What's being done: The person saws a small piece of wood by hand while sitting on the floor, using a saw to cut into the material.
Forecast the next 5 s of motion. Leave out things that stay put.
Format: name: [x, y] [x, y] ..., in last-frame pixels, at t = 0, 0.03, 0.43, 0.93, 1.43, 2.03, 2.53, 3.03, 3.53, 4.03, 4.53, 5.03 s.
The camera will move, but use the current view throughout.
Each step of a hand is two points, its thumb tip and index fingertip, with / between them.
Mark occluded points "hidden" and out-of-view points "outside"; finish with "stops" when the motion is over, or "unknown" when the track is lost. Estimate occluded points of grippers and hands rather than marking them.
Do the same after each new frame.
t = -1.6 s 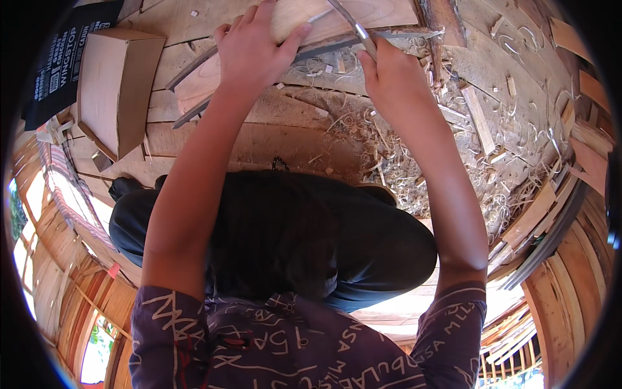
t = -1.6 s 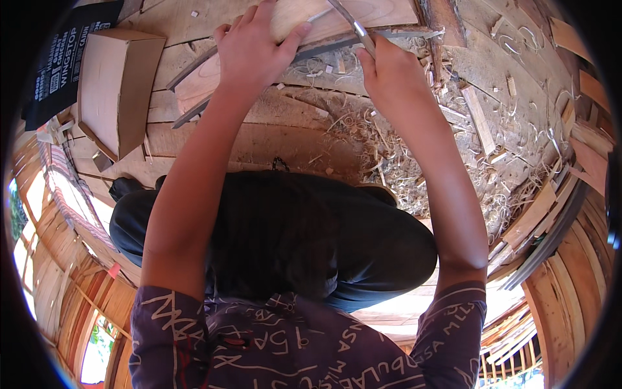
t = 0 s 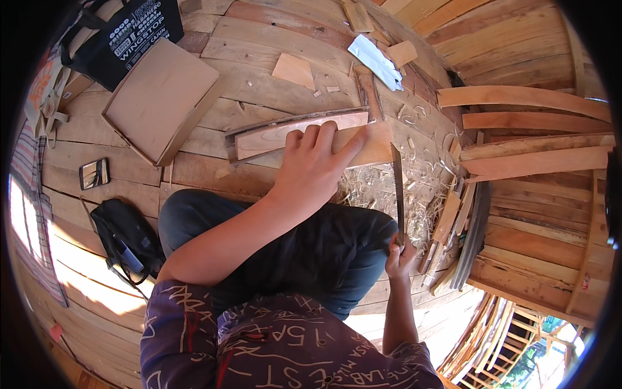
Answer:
hand saw with long wooden handle: [401, 236] [401, 238] [399, 240] [412, 227] [393, 210] [383, 209] [374, 191] [376, 189] [383, 193] [370, 187] [337, 150] [327, 141]
small pale notched wood piece: [358, 145] [356, 144] [341, 143] [339, 151] [345, 161] [338, 178] [329, 166] [330, 160] [337, 163] [326, 158] [295, 126] [288, 118]
left hand: [327, 164]/[365, 129] [326, 162]/[362, 125] [326, 166]/[337, 133] [328, 175]/[327, 143] [349, 183]/[348, 168] [351, 186]/[345, 190] [331, 174]/[321, 165] [329, 172]/[315, 159] [332, 182]/[318, 163] [321, 176]/[309, 154] [293, 142]/[294, 127] [286, 131]/[283, 110]
right hand: [395, 244]/[391, 243] [394, 244]/[391, 243] [404, 253]/[389, 251] [413, 235]/[400, 227] [388, 219]/[391, 214] [371, 215]/[383, 211] [370, 199]/[380, 191] [373, 199]/[382, 194] [377, 204]/[390, 206] [367, 198]/[378, 198] [338, 157]/[347, 159] [329, 150]/[337, 152]

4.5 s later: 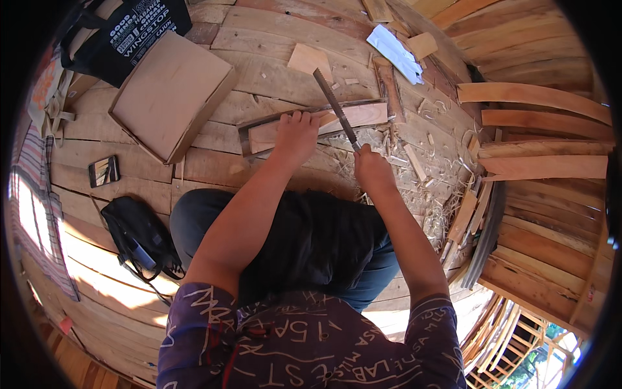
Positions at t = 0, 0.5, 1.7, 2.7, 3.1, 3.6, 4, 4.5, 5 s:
hand saw with long wooden handle: [356, 147] [346, 136] [370, 140] [368, 147] [369, 144] [367, 141] [382, 142] [383, 136] [385, 141]
small pale notched wood piece: [313, 121] [305, 112] [327, 112] [323, 114] [323, 113] [321, 111] [333, 108] [334, 106] [337, 111]
left hand: [310, 138]/[311, 121] [303, 126]/[300, 103] [329, 116]/[322, 111] [321, 124]/[322, 117] [309, 121]/[310, 110] [308, 121]/[308, 117] [319, 119]/[318, 113] [320, 116]/[320, 110] [323, 121]/[323, 113]
right hand: [357, 154]/[366, 156] [348, 146]/[355, 149] [370, 148]/[377, 154] [384, 185]/[388, 173] [384, 182]/[388, 173] [381, 179]/[384, 170] [394, 180]/[400, 174] stops

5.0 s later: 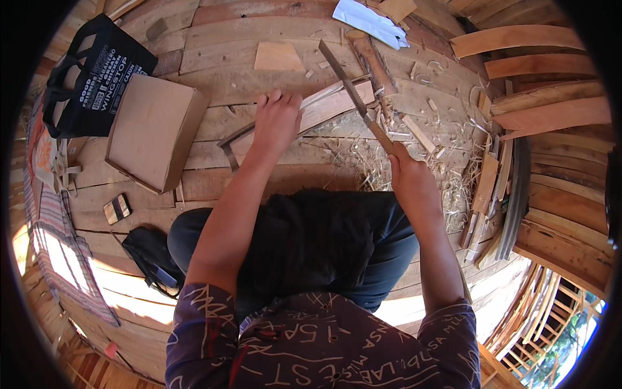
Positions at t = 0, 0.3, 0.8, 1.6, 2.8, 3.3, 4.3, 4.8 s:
hand saw with long wooden handle: [367, 119] [366, 131] [355, 123] [368, 122] [414, 215] [388, 209] [397, 201] [437, 170]
small pale notched wood piece: [311, 99] [314, 107] [304, 99] [309, 95] [301, 215] [306, 195] [300, 143] [311, 105]
left hand: [299, 113]/[296, 106] [301, 124]/[299, 116] [291, 113]/[290, 107] [294, 108]/[291, 97] [288, 267]/[297, 225] [298, 230]/[281, 190] [310, 161]/[302, 147] [312, 127]/[298, 105]
right hand: [390, 159]/[394, 153] [388, 168]/[393, 161] [376, 159]/[381, 153] [389, 170]/[394, 157] [407, 248]/[413, 241] [382, 244]/[391, 237] [393, 239]/[396, 230] [424, 196]/[417, 193]

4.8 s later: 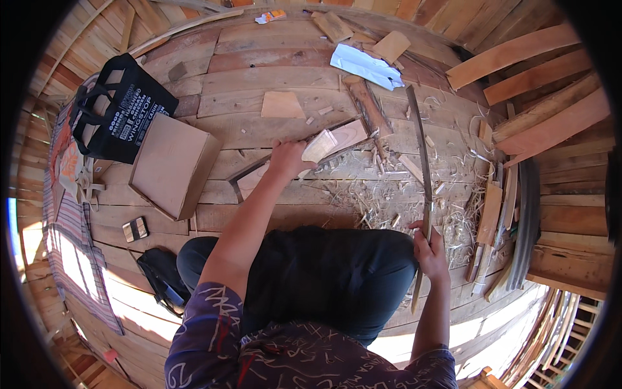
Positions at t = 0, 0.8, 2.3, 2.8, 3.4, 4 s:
hand saw with long wooden handle: [429, 206] [369, 166] [364, 154] [362, 148] [364, 150] [354, 141]
small pale notched wood piece: [314, 151] [319, 139] [317, 136] stops
left hand: [315, 170]/[303, 151] [326, 158]/[307, 127] [325, 140]/[306, 128] [321, 139]/[303, 127] [323, 139]/[306, 125] [325, 140]/[309, 125]
right hand: [416, 232]/[410, 230] [375, 187]/[375, 182] [372, 179]/[374, 179] [370, 172]/[372, 173] [373, 171]/[376, 171] [362, 162]/[366, 160]

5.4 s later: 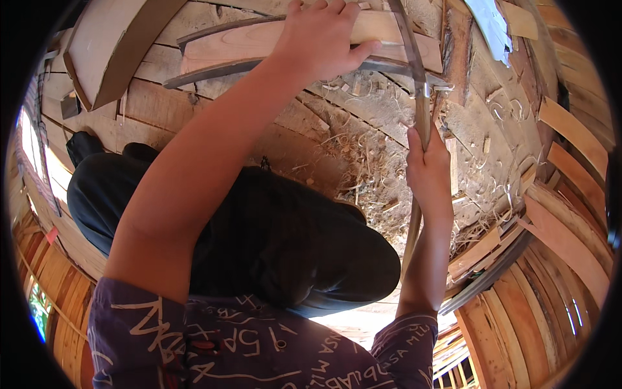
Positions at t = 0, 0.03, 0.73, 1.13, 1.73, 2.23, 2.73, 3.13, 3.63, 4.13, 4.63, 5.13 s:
hand saw with long wooden handle: [423, 89] [424, 96] [427, 104] [421, 90] [417, 68] [422, 83] [422, 78] [419, 72] [424, 83] [426, 103] [429, 108] [432, 120]
left hand: [369, 46]/[354, 10] [368, 46]/[354, 10] [368, 43]/[349, 10] [368, 43]/[353, 7] [370, 46]/[355, 10] [371, 42]/[351, 7] [370, 40]/[350, 7] [372, 38]/[351, 4] [371, 36]/[349, 3] [370, 39]/[352, 6] [371, 38]/[350, 6] [366, 35]/[343, 4]
right hand: [412, 132]/[415, 130] [413, 141]/[415, 140] [416, 146]/[418, 144] [414, 132]/[416, 133] [408, 111]/[411, 110] [411, 127]/[411, 128] [410, 121]/[413, 122] [410, 120]/[413, 121] [411, 125]/[414, 126] [415, 143]/[417, 146] [414, 146]/[414, 150] [416, 158]/[416, 158]

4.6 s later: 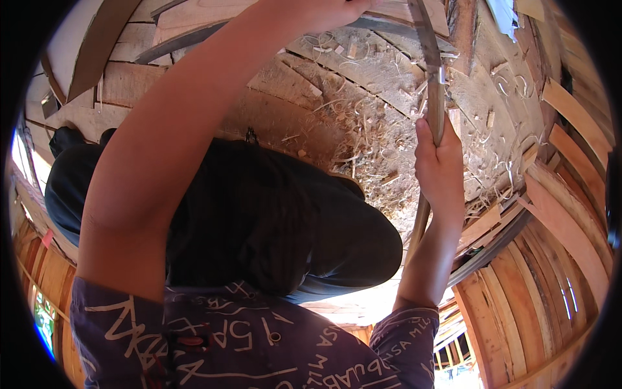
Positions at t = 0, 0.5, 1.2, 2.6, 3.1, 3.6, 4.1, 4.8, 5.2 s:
hand saw with long wooden handle: [435, 75] [439, 88] [438, 66] [444, 69] [429, 18] [430, 27] [427, 27] [431, 59] [437, 66]
left hand: outside outside outside outside outside [384, 4]/outside [396, 6]/outside outside outside
right hand: [419, 115]/[418, 119] [421, 128]/[420, 129] [421, 106]/[421, 109] [425, 115]/[424, 124] [419, 68]/[420, 83] [415, 74]/[414, 87] [415, 75]/[413, 83] [417, 103]/[413, 116] [421, 106]/[419, 123]

